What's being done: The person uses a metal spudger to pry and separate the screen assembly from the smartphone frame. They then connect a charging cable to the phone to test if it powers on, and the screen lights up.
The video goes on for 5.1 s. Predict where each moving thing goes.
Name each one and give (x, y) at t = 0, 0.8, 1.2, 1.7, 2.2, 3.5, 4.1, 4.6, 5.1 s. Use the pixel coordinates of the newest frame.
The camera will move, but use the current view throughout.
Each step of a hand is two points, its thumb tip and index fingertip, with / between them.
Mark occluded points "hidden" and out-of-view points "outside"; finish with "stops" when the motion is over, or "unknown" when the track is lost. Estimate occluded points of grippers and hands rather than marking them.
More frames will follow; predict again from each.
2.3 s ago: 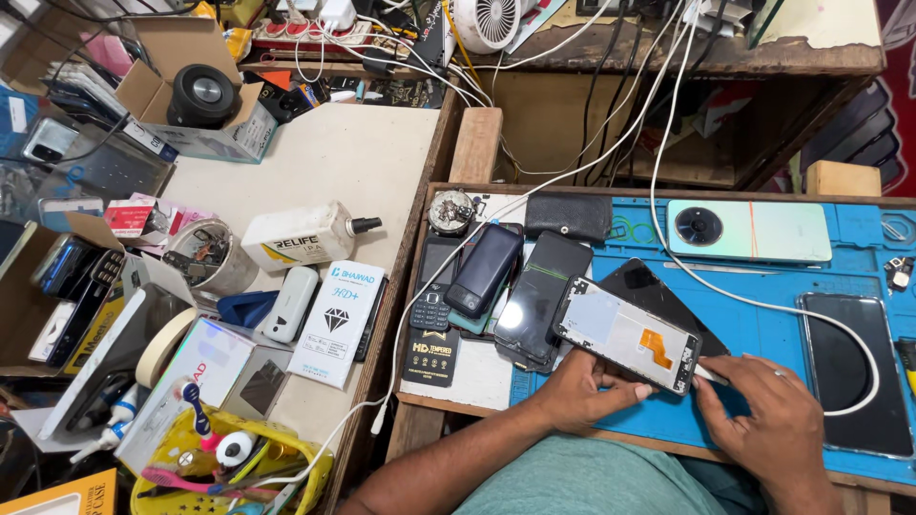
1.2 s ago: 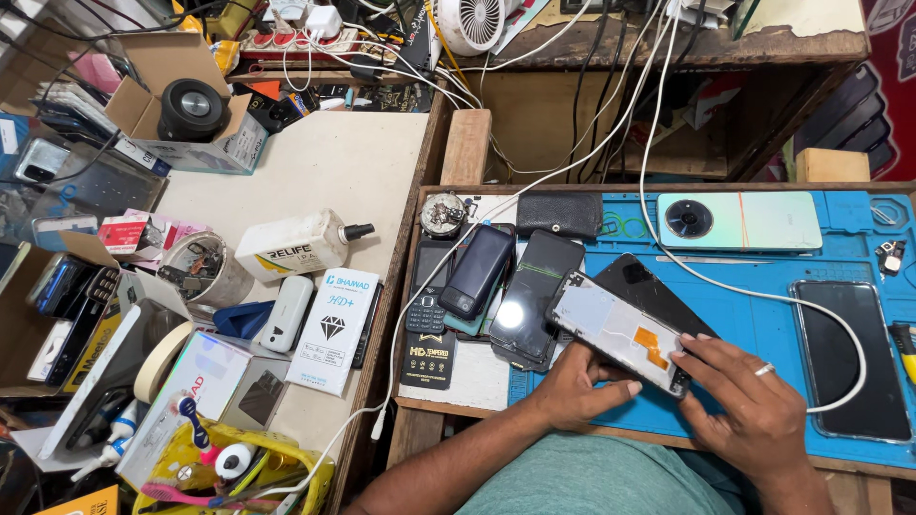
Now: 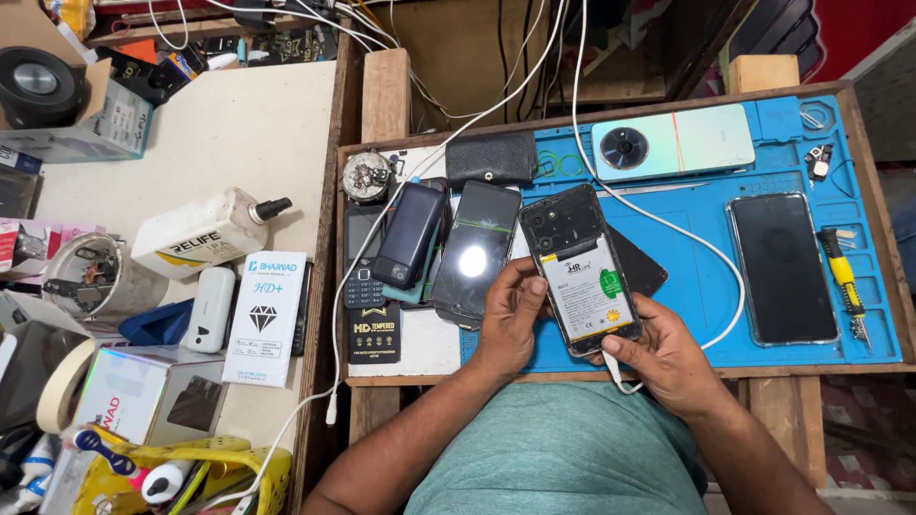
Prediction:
disassembled smartphone with exposed battery: (580, 269) (585, 262) (581, 255) (580, 256) (585, 247) stops
left hand: (541, 282)/(556, 266) (567, 301)/(561, 249) (565, 294)/(554, 243) (563, 294)/(550, 244) (567, 286)/(552, 233) (569, 284)/(552, 226) stops
right hand: (607, 340)/(593, 307) (607, 333)/(594, 300) (650, 301)/(600, 298) (648, 304)/(601, 301) (636, 306)/(603, 294) (646, 295)/(605, 289) (649, 293)/(607, 290) (642, 297)/(605, 290) (638, 298)/(605, 291)

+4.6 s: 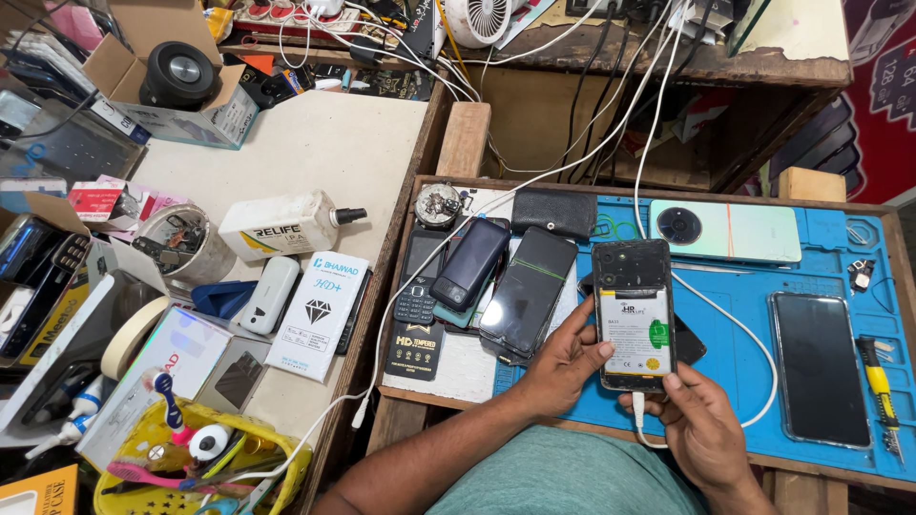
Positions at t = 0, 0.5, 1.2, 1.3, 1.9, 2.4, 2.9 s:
white charging cable: (704, 302) (704, 300) (705, 300) (706, 300) (704, 298) (681, 299) (682, 300)
left hand: (610, 345)/(602, 288) (611, 345)/(604, 288) (612, 345)/(604, 287) (612, 345)/(604, 287) (608, 346)/(599, 292) (608, 378)/(601, 319) (615, 390)/(625, 361)
right hand: (675, 375)/(637, 361) (671, 375)/(637, 361) (671, 375)/(636, 362) (670, 375)/(636, 362) (662, 377)/(631, 362) (682, 372)/(690, 353) (665, 369)/(676, 336)

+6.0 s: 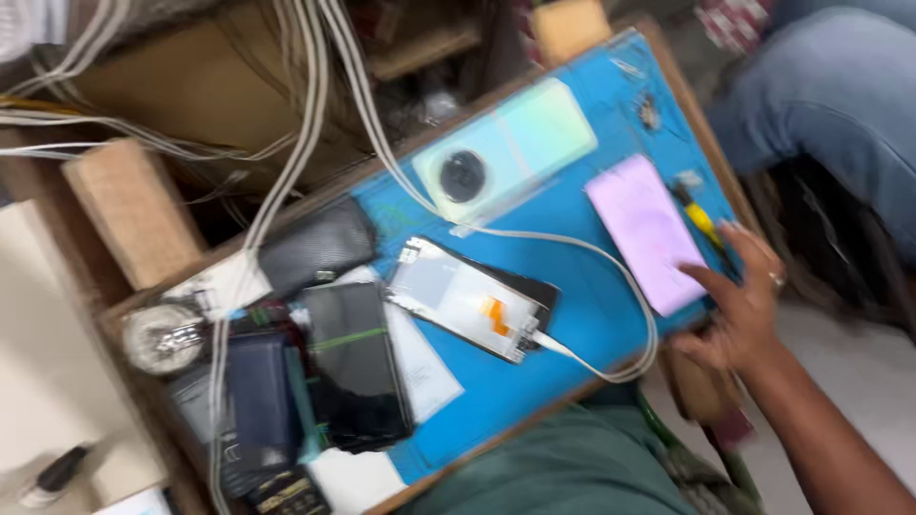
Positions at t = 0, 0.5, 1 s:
right hand: (672, 341)/(689, 268) (713, 347)/(703, 286) (705, 328)/(729, 274)

